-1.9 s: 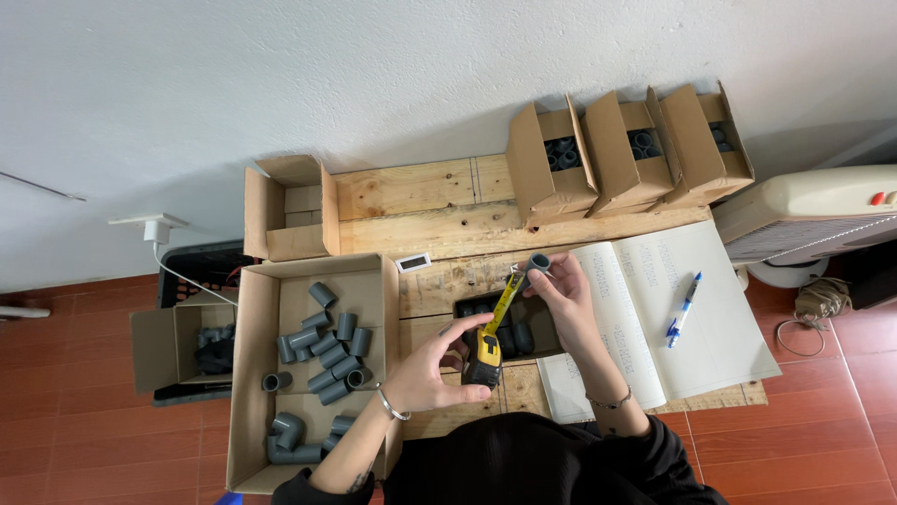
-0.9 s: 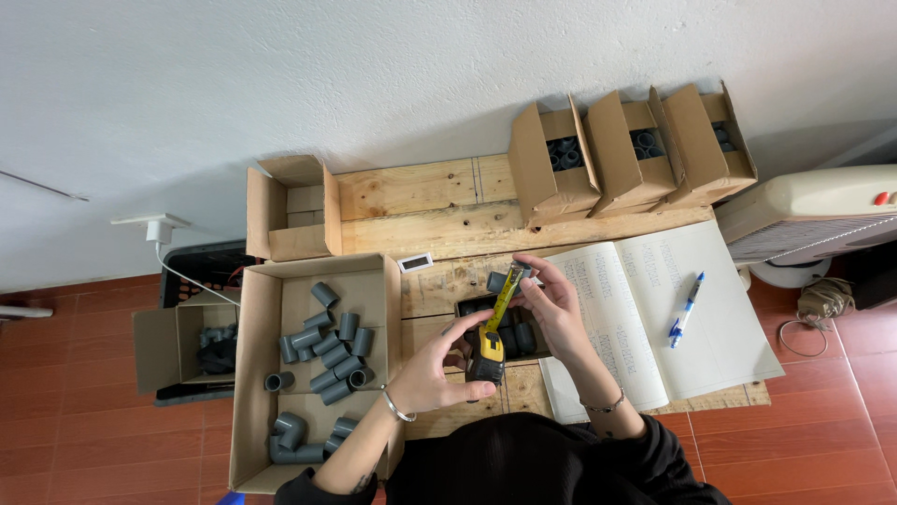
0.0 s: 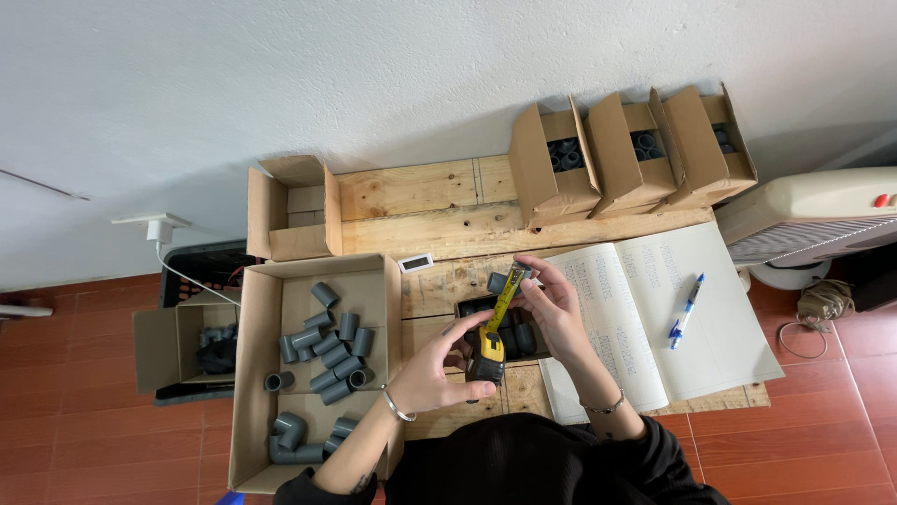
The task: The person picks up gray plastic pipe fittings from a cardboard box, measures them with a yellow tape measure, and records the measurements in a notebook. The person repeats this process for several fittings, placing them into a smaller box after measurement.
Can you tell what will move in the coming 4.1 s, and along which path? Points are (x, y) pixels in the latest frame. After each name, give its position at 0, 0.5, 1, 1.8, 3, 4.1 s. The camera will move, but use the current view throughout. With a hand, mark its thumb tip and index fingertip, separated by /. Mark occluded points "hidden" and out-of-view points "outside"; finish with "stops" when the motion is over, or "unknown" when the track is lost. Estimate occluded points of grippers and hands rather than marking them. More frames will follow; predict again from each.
right hand: (524, 282)/(516, 258) (522, 283)/(530, 270) (516, 287)/(525, 273) (516, 288)/(525, 273) (543, 270)/(517, 263) (542, 272)/(522, 269)

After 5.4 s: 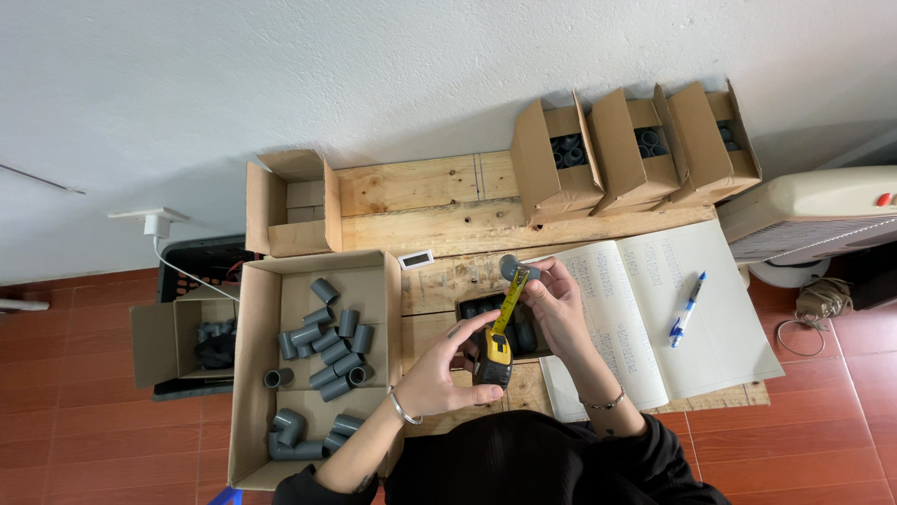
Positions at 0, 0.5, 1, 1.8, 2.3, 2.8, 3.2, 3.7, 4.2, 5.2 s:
yellow and black tape measure: (495, 358) (487, 354) (433, 304) stops
gray plastic elbow fitting: (517, 271) (527, 269) (535, 291) (520, 303) stops
blue and white pen: (688, 309) (688, 309) (688, 309) (688, 309) (688, 309) (728, 301) (769, 288) (752, 296) (697, 306) (688, 304)
left hand: (502, 392)/(501, 314) (501, 395)/(492, 306) (437, 331)/(436, 285) (470, 337)/(477, 310) (486, 357)/(481, 308) (485, 356)/(478, 305) (486, 355)/(480, 303) (486, 355)/(480, 303) (486, 356)/(480, 304) (298, 388)/(292, 384)
right hand: (531, 282)/(530, 276) (529, 279)/(533, 273) (544, 300)/(536, 278) (518, 311)/(531, 306) (664, 277)/(667, 262) (728, 296)/(727, 275) (727, 286)/(723, 294) (716, 287)/(714, 291) (708, 299)/(697, 288) (617, 276)/(597, 270)

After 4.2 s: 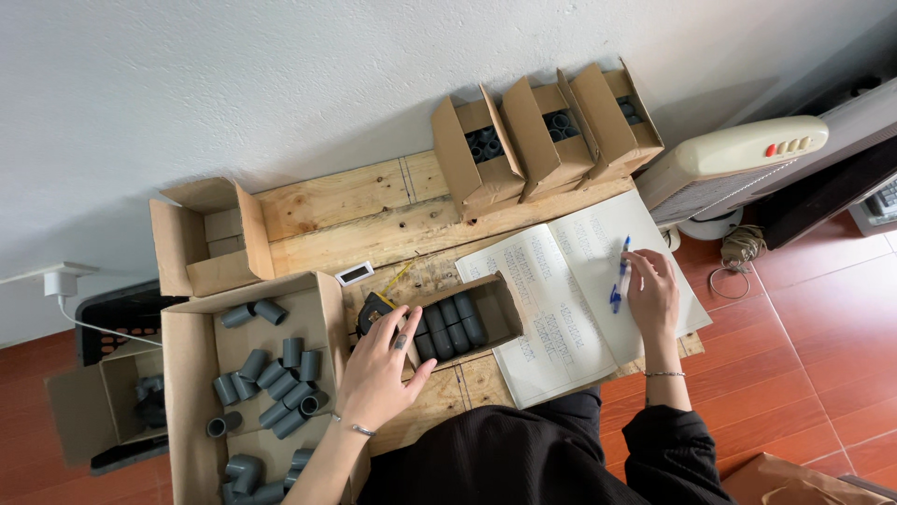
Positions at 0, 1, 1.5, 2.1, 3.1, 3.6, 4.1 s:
yellow and black tape measure: (374, 311) (374, 311) (374, 311) hidden (393, 337) (423, 366) (423, 363)
gray plastic elbow fitting: (244, 470) (244, 470) (242, 438) (417, 308) (452, 283) stops
left hand: (432, 360)/(418, 310) (244, 432)/(238, 429) (255, 445)/(240, 422) (421, 336)/(421, 287) (412, 362)/(401, 301) (435, 396)/(429, 319) (435, 393)/(427, 317)
right hand: (634, 265)/(623, 256) (546, 259)/(527, 256) (515, 260)/(495, 260) (414, 314)/(411, 279) (450, 293)/(451, 264) stops

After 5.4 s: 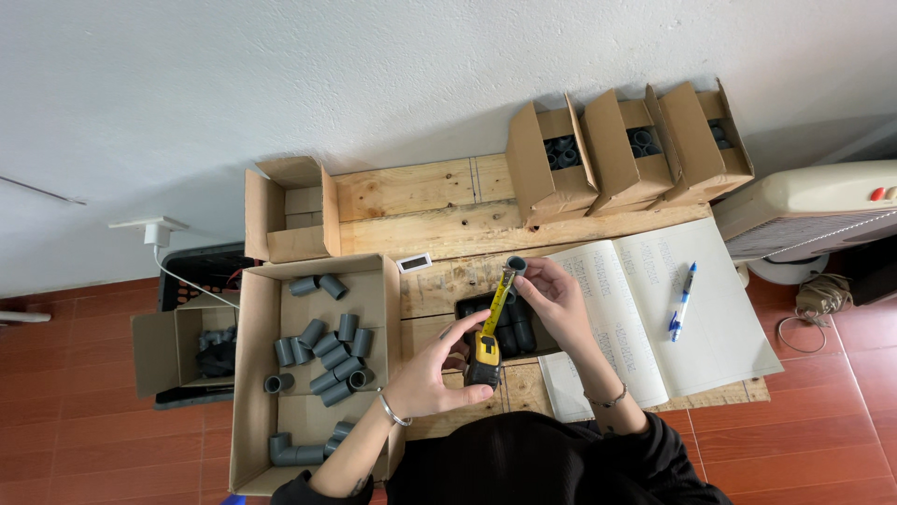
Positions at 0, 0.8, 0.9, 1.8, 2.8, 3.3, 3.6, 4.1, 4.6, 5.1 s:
right hand: (516, 281)/(514, 268) (516, 280)/(514, 268) (516, 280)/(514, 268) (530, 269)/(527, 272) (530, 269)/(529, 272) (532, 271)/(543, 265) (522, 278)/(513, 251) (513, 283)/(506, 258) stops

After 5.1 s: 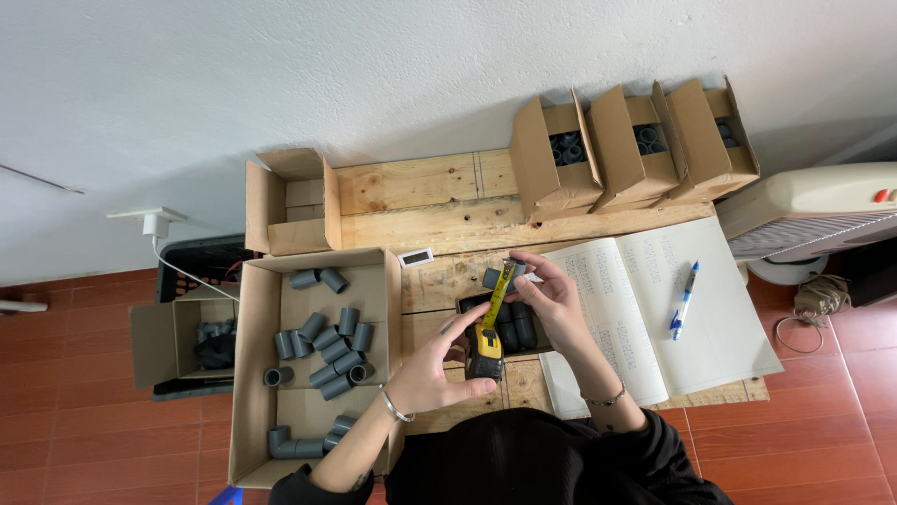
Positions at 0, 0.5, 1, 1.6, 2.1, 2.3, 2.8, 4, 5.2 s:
yellow and black tape measure: (485, 352) (485, 353) (485, 347) (489, 347) (488, 349) (488, 349) (490, 353) (497, 366) (495, 361)
gray plastic elbow fitting: (503, 275) (503, 276) (509, 269) (509, 270) (509, 269) (509, 270) (515, 268) (523, 277) (508, 269)
left hand: (494, 385)/(491, 306) (495, 386)/(492, 306) (497, 379)/(482, 297) (499, 381)/(485, 298) (500, 382)/(485, 299) (499, 382)/(485, 299) (499, 387)/(489, 305) (504, 402)/(500, 315) (504, 395)/(495, 310)
right hand: (517, 279)/(511, 254) (517, 279)/(513, 247) (511, 284)/(517, 268) (509, 287)/(519, 269) (508, 288)/(519, 270) (509, 288)/(519, 270) (530, 274)/(518, 264) (539, 271)/(512, 265) (521, 281)/(514, 263)

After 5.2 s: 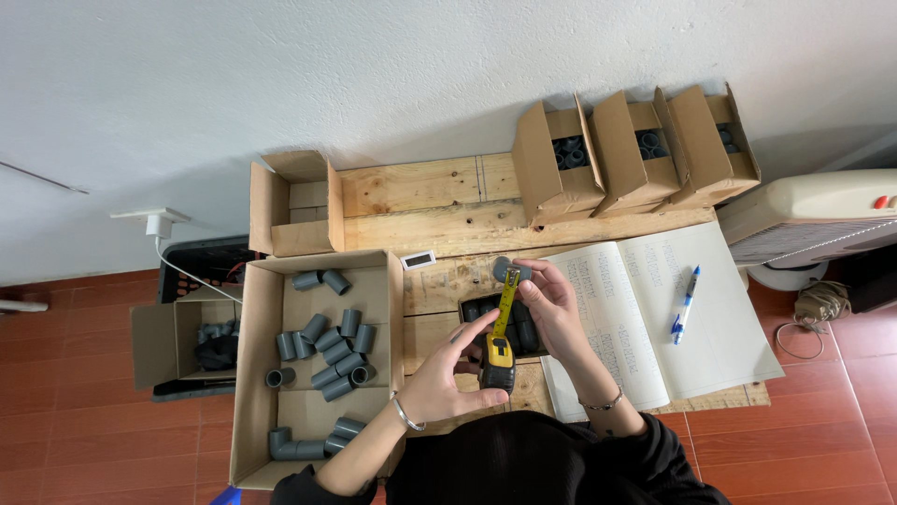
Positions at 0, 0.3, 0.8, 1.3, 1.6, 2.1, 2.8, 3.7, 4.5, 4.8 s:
yellow and black tape measure: (498, 362) (498, 362) (499, 362) (484, 346) (434, 297) stops
gray plastic elbow fitting: (510, 271) (510, 270) (510, 271) (525, 270) (546, 288) (547, 323) (548, 335) stops
blue and white pen: (687, 304) (687, 304) (687, 304) (687, 304) (687, 304) (687, 304) (687, 304) (728, 298) (745, 303) (740, 307)
left hand: (506, 396)/(498, 312) (506, 396)/(497, 311) (506, 396)/(497, 312) (499, 392)/(481, 297) (448, 320)/(439, 254) (440, 328)/(445, 292) (471, 334)/(472, 295) (495, 355)/(487, 297) stops
right hand: (524, 283)/(516, 265) (523, 284)/(516, 267) (524, 283)/(517, 267) (545, 273)/(529, 260) (573, 279)/(549, 275) (550, 321)/(545, 302) (570, 297)/(561, 292) (726, 289)/(734, 288) (724, 292)/(718, 296) (722, 291)/(721, 286)

